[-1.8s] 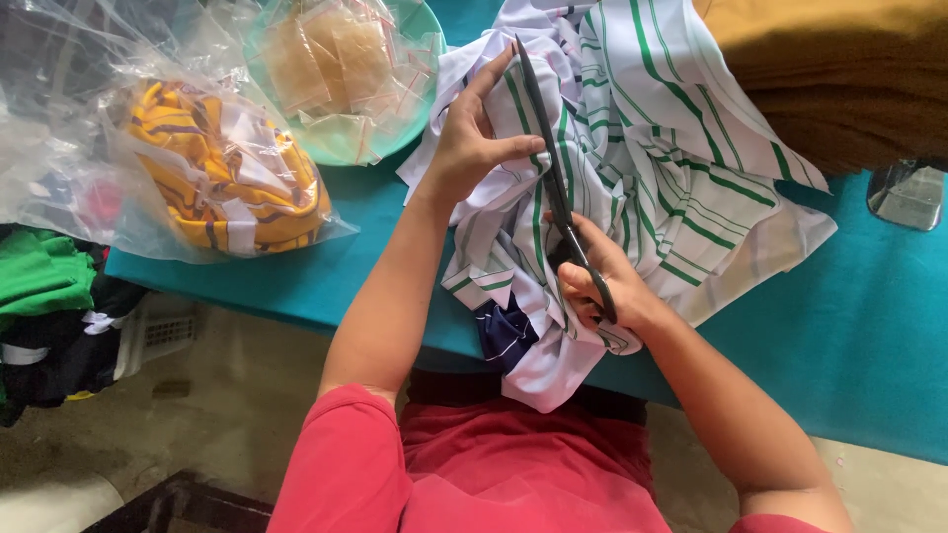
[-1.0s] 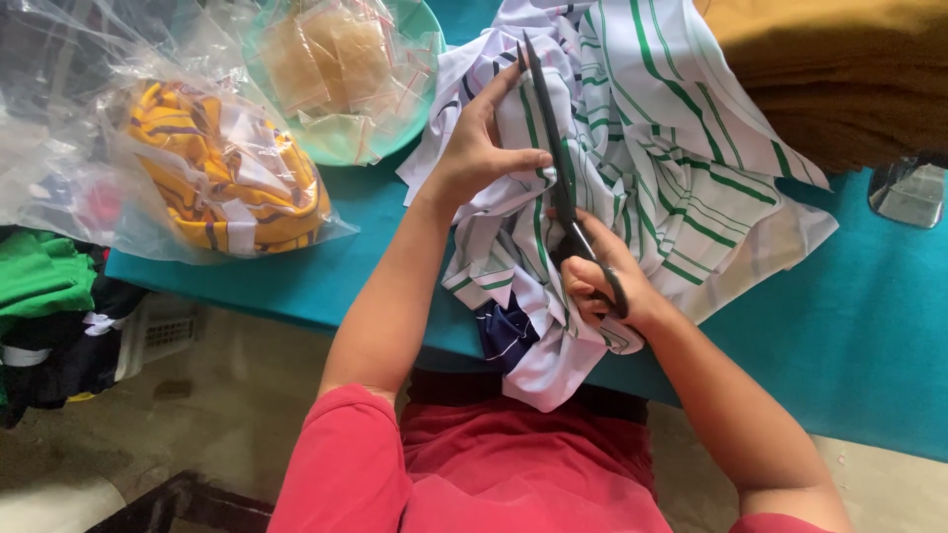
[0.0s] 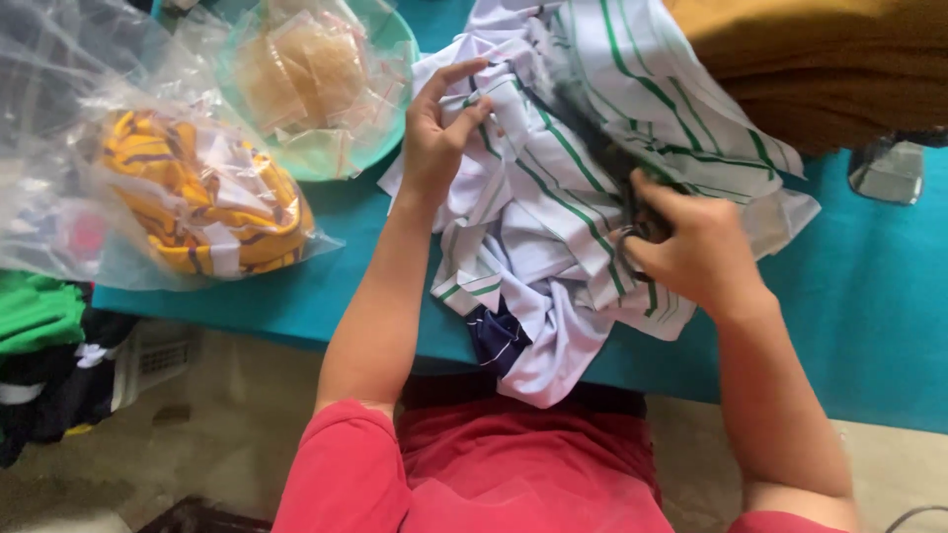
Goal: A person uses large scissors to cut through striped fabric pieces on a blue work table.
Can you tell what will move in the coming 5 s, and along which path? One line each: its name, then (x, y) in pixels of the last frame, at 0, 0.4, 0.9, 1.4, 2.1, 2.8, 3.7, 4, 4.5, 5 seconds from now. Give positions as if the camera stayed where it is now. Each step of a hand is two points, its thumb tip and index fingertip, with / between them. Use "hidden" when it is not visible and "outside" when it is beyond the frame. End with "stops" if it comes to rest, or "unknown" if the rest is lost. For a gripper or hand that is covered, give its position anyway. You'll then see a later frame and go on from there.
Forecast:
large black scissors: (610, 160) (618, 189) stops
narrow green-striped fabric strip: (474, 222) (477, 218) (597, 207) (640, 269) (652, 336) (641, 340) (603, 309) (600, 269) (566, 314) (540, 358)
left hand: (486, 103)/(488, 66) (497, 111)/(502, 92) (617, 282)/(669, 277) (760, 183)/(808, 190) (670, 318)/(665, 307) (669, 319)/(665, 307) (623, 298)/(622, 291) (593, 306)/(593, 275) (544, 308)/(556, 311) (453, 246)/(453, 239)
right hand: (635, 239)/(638, 171) (676, 271)/(714, 207) (582, 314)/(650, 191) (546, 349)/(521, 287) (607, 355)/(589, 353) (602, 380)/(650, 239) (669, 260)/(580, 249) (604, 266)/(605, 241) (572, 313)/(556, 268) (548, 365)/(514, 362)

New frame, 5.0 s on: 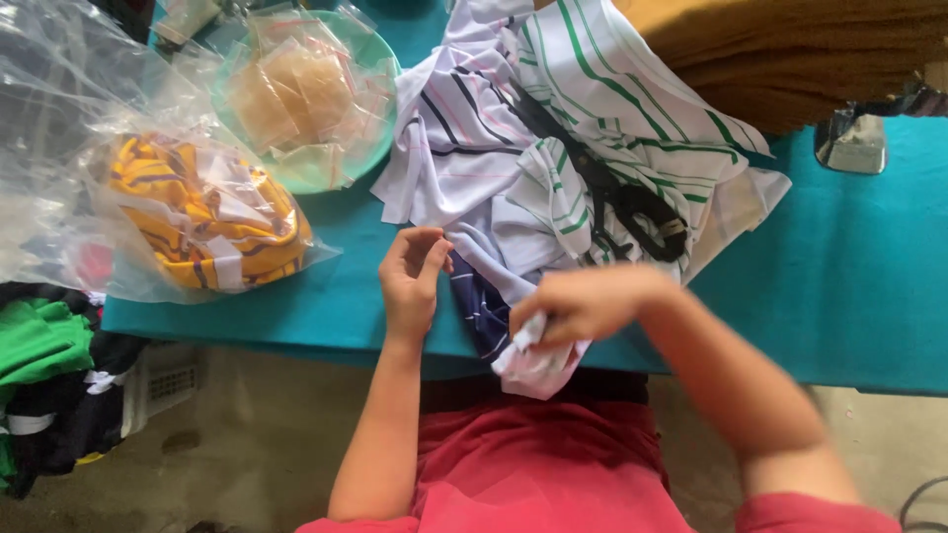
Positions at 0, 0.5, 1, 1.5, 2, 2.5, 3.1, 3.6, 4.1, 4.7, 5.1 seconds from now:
lavender and navy fabric: (507, 281) (507, 281) (507, 281) (507, 281) (507, 281) (507, 281) (507, 281) (507, 281) (549, 268) (534, 298) (512, 296)
left hand: (442, 241)/(442, 234) (455, 247)/(458, 244) (493, 258)/(493, 256) (625, 341)/(618, 326) (604, 320)/(610, 304) (672, 385)/(687, 336) (665, 431)/(667, 384) (677, 492)/(728, 387) (588, 306)/(569, 290) (472, 269)/(445, 238) (423, 282)/(409, 288)
right hand: (541, 346)/(509, 347) (514, 267)/(478, 236) (585, 343)/(591, 328) (524, 377)/(539, 337) (674, 363)/(685, 329) (676, 378)/(709, 299) (589, 336)/(582, 304) (629, 351)/(652, 266) (654, 336)/(638, 300) (695, 320)/(683, 298) (602, 245)/(623, 201)

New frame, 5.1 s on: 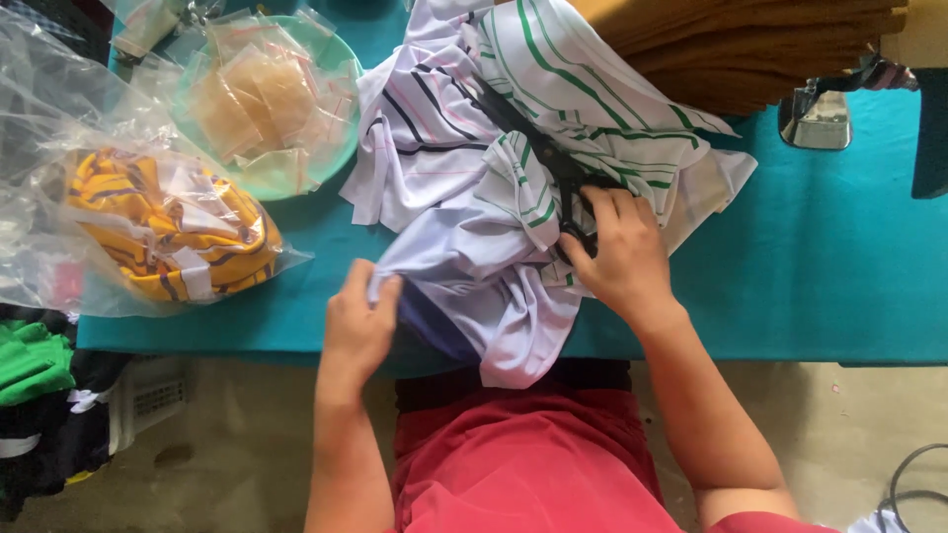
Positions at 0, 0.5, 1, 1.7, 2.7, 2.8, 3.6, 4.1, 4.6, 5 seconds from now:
large black scissors: (561, 164) (561, 165) (559, 166) (603, 151) (637, 169) (641, 170) (633, 153) (635, 155) (615, 140) (658, 150)
white fabric with green stripes: (600, 116) (600, 116) (600, 116) (600, 116) (575, 169) (572, 164) (548, 174) (545, 172) (544, 171) (558, 179)
lavender and navy fabric: (481, 289) (488, 289) (461, 262) (466, 281) (507, 296) stops
left hand: (395, 280)/(382, 287) (442, 288)/(450, 294) (398, 154)/(399, 146) (432, 177)/(434, 197) (519, 183)/(510, 187) (479, 159)/(497, 162) (499, 232)/(478, 202) (513, 244)/(500, 237) (550, 244)/(524, 231) (514, 225)/(507, 223)
right hand: (570, 233)/(587, 188) (560, 236)/(585, 179) (569, 225)/(590, 174) (627, 214)/(623, 131) (652, 187)/(650, 169) (654, 186)/(652, 169) (623, 173)/(647, 135) (626, 167)/(634, 151) (610, 159)/(625, 132) (656, 175)/(673, 150)

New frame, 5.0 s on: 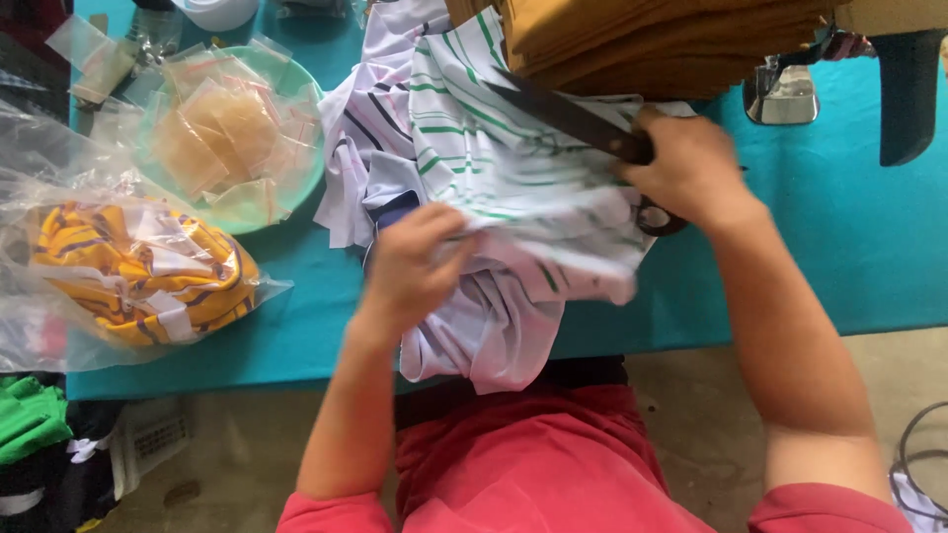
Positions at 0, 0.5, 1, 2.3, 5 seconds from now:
large black scissors: (622, 145) (626, 162) (608, 202) stops
white fabric with green stripes: (526, 185) (392, 227) (407, 229) (466, 306) (469, 167)
left hand: (483, 237)/(477, 236) (270, 296)/(262, 258) (429, 283)/(405, 242) (343, 254)/(358, 246) (416, 237)/(369, 191)
right hand: (624, 169)/(639, 143) (623, 182)/(626, 148) (488, 267)/(468, 220) (547, 178)/(548, 169) unknown

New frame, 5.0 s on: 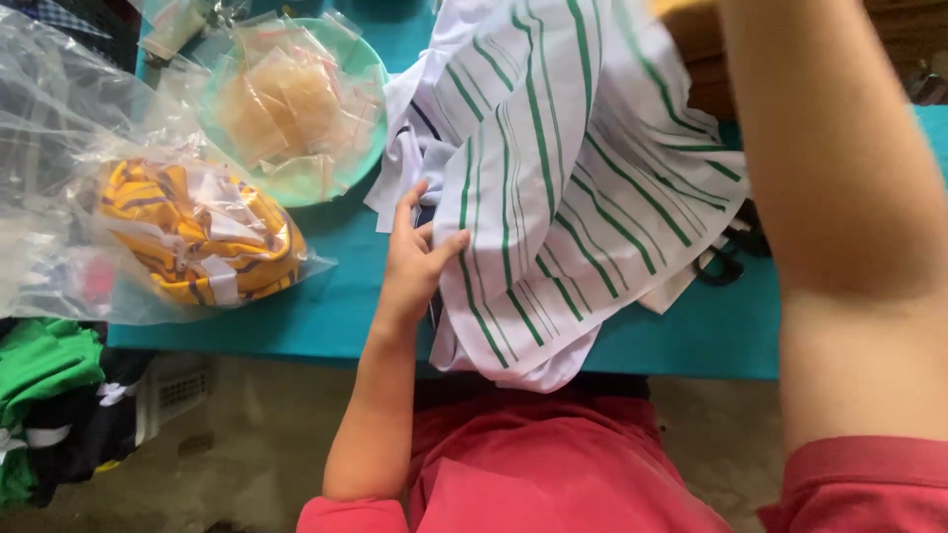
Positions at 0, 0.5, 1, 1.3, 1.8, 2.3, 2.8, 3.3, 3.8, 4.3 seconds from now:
large black scissors: (726, 255) (726, 255) (726, 255) (726, 255) (726, 255) (726, 255) (726, 255) (724, 246) (718, 243) (824, 314)
white fabric with green stripes: (570, 192) (543, 204) (531, 203) (493, 219) (329, 37) (477, 114) (469, 160) (459, 158) (450, 153) (451, 156)
left hand: (465, 236)/(422, 183) (429, 306)/(417, 263) (408, 301)/(412, 275) (387, 304)/(411, 298) (46, 43)/outside (378, 247)/(342, 195) (427, 285)/(431, 263) (393, 277)/(407, 267) (390, 279)/(402, 268) (386, 305)/(406, 287)

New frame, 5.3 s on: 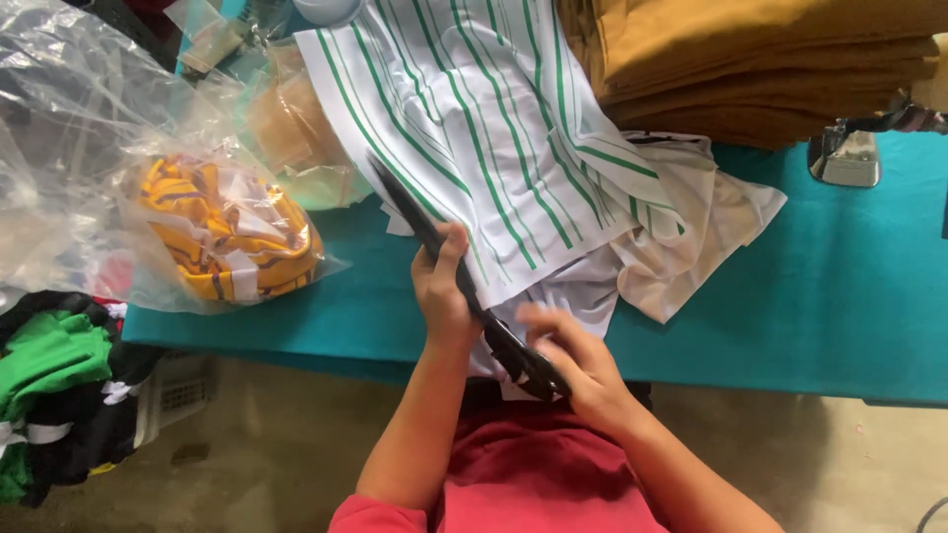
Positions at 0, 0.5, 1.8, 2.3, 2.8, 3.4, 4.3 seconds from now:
large black scissors: (474, 299) (515, 305) (640, 169) (712, 108) (807, 28) (679, 243) (605, 257)
white fabric with green stripes: (496, 148) (509, 128) (487, 165) (509, 68) (518, 100) (539, 104) (531, 101)
left hand: (462, 225)/(464, 246) (528, 238)/(526, 263) (407, 302)/(420, 283) (402, 116)/(412, 89) (471, 225)/(487, 198) (504, 229)/(512, 194) (525, 219)/(540, 198)
right hand: (546, 341)/(517, 320) (532, 390)/(497, 359) (651, 224)/(661, 176) unknown

